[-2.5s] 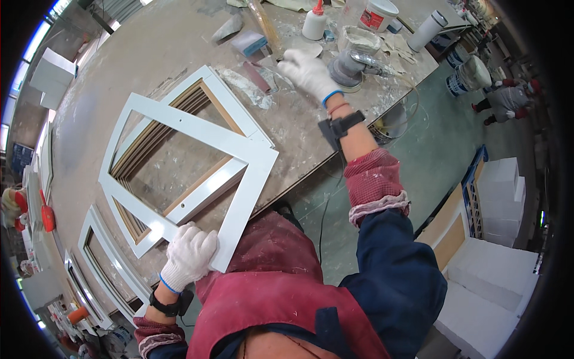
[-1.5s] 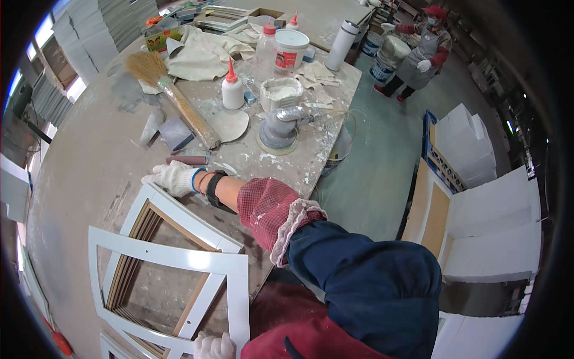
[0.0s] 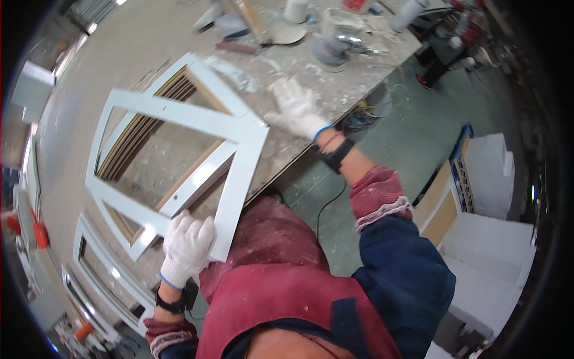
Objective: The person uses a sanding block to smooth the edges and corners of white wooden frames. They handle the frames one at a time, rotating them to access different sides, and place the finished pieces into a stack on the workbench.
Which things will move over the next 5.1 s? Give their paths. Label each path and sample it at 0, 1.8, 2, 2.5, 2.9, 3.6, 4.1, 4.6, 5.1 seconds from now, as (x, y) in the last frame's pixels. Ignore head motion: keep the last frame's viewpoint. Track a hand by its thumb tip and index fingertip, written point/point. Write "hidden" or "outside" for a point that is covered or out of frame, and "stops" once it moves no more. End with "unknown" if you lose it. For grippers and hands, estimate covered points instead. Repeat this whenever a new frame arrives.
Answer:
white wooden frame: (175, 171) (174, 174) (174, 175) (177, 175) (180, 176) (180, 185) (179, 187) (181, 183) (172, 186)
small reddish-brown sanding block: hidden (273, 143) (288, 142) (276, 134) (263, 139) (243, 218) (244, 255) (244, 208) (270, 98)
left hand: (211, 240)/(210, 223) (213, 242)/(206, 227) (214, 239)/(209, 221) (213, 240)/(209, 218) (213, 239)/(209, 218) (210, 231)/(210, 215) (217, 223)/(216, 212) (228, 237)/(215, 208) (210, 245)/(195, 207)
right hand: (267, 117)/(275, 84) (276, 156)/(277, 148) (295, 150)/(297, 137) (277, 146)/(281, 134) (266, 153)/(266, 141) (258, 225)/(251, 223) (259, 251)/(243, 247) (247, 220)/(243, 211) (265, 109)/(267, 103)

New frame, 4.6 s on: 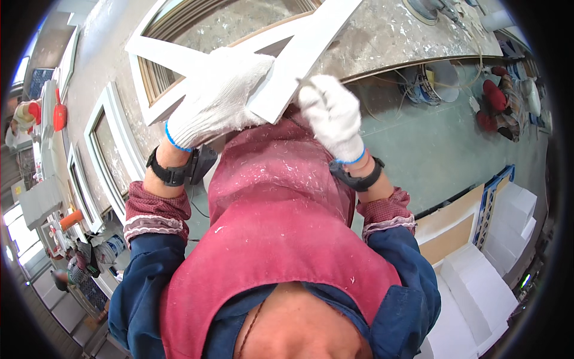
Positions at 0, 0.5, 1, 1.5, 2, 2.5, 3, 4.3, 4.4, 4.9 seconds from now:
white wooden frame: (247, 27) (237, 16) (235, 10) (225, 23) (196, 28) (183, 66) (193, 49) (204, 72) (207, 63) (194, 68)
small reddish-brown sanding block: (304, 83) outside (329, 39) (277, 111) (251, 178) (386, 55) (336, 97) (296, 67) (311, 64) hidden
left hand: (273, 106)/(272, 68) (249, 104)/(253, 51) (250, 85)/(256, 37) (259, 93)/(268, 45) (278, 91)/(265, 73) (206, 153)/(185, 122) (182, 135)/(187, 125) (152, 156)/(168, 153) (155, 155)/(172, 152) (173, 149)/(176, 154)
right hand: (302, 98)/(301, 86) (357, 2)/(359, 1) (252, 151)/(240, 144) (279, 132)/(272, 118) (280, 167)/(269, 166) (369, 60)/(374, 52) (327, 111)/(324, 92) (273, 82)/(281, 73) (286, 75)/(294, 67) (240, 154)/(247, 129)

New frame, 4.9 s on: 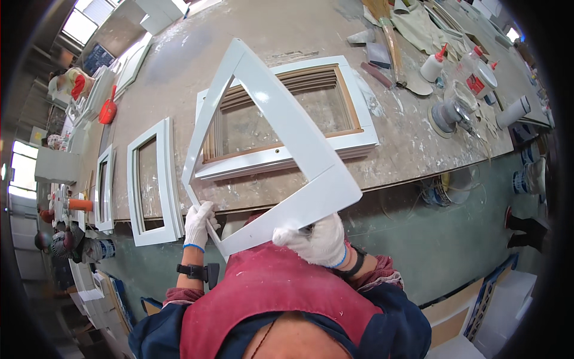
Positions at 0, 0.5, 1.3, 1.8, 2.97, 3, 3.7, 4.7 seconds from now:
white wooden frame: (256, 157) (244, 163) (258, 172) (269, 162) (149, 185) stops
white wooden frame: (283, 115) (283, 115) (283, 115) (283, 115) (283, 115) (283, 115) (268, 130) (253, 156)
small reddish-brown sanding block: hidden hidden (263, 66) hidden (397, 142) (399, 139) (328, 206) hidden
left hand: (209, 203)/(209, 207) (207, 209)/(203, 208) (208, 209)/(205, 207) (205, 207)/(205, 210) (141, 232)/(131, 242) (144, 226)/(133, 232) (280, 178)/(293, 156) (247, 210)/(256, 193)
right hand: (275, 236)/(284, 219) (341, 234)/(327, 227) (274, 78)/(262, 64) (356, 247)/(357, 237) (394, 147)/(390, 141) (394, 146)/(390, 141) (339, 210)/(335, 194) (340, 134)/(345, 121)

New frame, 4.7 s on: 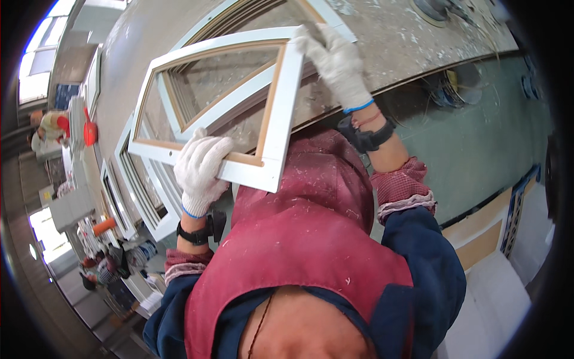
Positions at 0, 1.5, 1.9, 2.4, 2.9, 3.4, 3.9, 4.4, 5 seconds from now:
white wooden frame: (220, 103) (230, 107) (214, 115) (197, 23) (263, 46) (264, 50) (263, 59) (256, 49) (290, 80)
small reddish-brown sanding block: hidden hidden hidden hidden (388, 63) (367, 51) (360, 66) (351, 82) (441, 100)
left hand: (229, 162)/(229, 141) (247, 155)/(245, 137) (235, 153)/(233, 132) (226, 108)/(193, 68) (271, 113)/(278, 91) (286, 112)/(290, 93) (286, 121)/(289, 95) (269, 111)/(284, 108) (234, 128)/(263, 108)
right hand: (298, 42)/(303, 27) (297, 173)/(301, 175) (311, 143)/(294, 130) outside (384, 67)/(379, 64) (362, 59)/(367, 45) (309, 161)/(301, 147) (332, 88)/(343, 73) (429, 103)/(425, 94)

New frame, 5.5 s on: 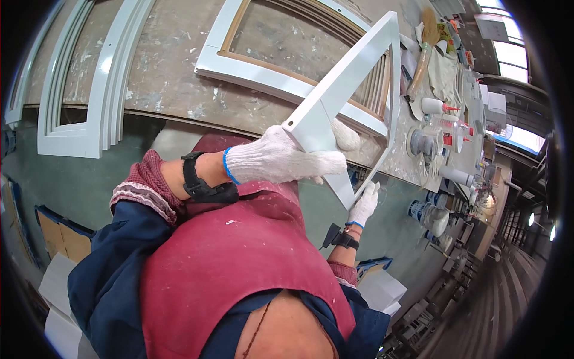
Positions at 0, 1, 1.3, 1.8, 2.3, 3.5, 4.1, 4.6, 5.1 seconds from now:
white wooden frame: (352, 112) (370, 98) (369, 99) (366, 102) (352, 107) (104, 38) stops
white wooden frame: (300, 49) (300, 49) (300, 49) (300, 49) (300, 49) (300, 49) (304, 57) (294, 67) (305, 57)
small reddish-brown sanding block: (377, 187) hidden hidden (401, 24) hidden (411, 125) (376, 149) (349, 167) (367, 142)
left hand: (338, 167)/(343, 146) (343, 206)/(357, 172) (341, 198)/(357, 168) (338, 191)/(353, 160) (323, 165)/(339, 140) (121, 77)/(143, 67) (209, 46)/(195, 20) (187, 46)/(178, 24) (256, 87)/(290, 69)
right hand: (375, 184)/(368, 183) (397, 77)/(389, 48) (342, 208)/(311, 182) (407, 31)/(408, 32) (445, 65)/(442, 67) (409, 134)/(406, 125) (372, 143)/(377, 135) (342, 170)/(351, 160) (360, 145)/(370, 135)

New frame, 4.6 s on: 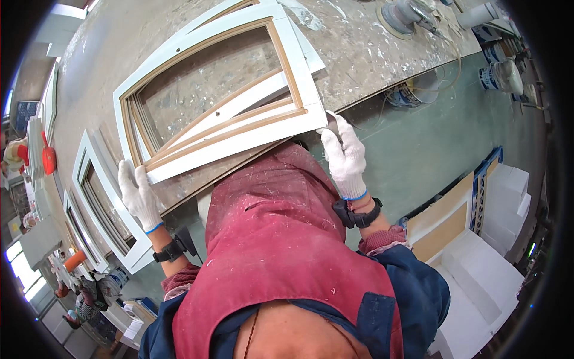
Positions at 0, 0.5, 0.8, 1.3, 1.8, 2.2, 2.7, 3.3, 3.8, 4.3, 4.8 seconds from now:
white wooden frame: (217, 90) (211, 78) (197, 85) (203, 106) (221, 111) (186, 113) (164, 126) (166, 139) (167, 140) (159, 139) (164, 145)
small reddish-brown sanding block: (331, 123) (327, 81) (357, 72) (342, 88) (333, 111) (305, 173) (233, 162) outside (212, 54) (216, 152) (202, 20)
left hand: (140, 168)/(126, 161) (192, 147)/(186, 120) (117, 159)/(100, 139) (91, 137)/(104, 146) (190, 70)/(177, 52) (240, 186)/(234, 162) (206, 215)/(198, 190) (201, 233)/(199, 210) (202, 231)/(198, 207) (193, 232)/(185, 208) (196, 235)/(191, 212)
right hand: (325, 132)/(328, 114) (318, 93)/(326, 70) (339, 82)/(340, 63) (327, 102)/(326, 81) (323, 123)/(316, 113) (304, 187)/(291, 153) (256, 168)/(245, 150) (224, 3)/outside (243, 182)/(235, 166) (226, 173)/(207, 152) (209, 42)/(209, 35)

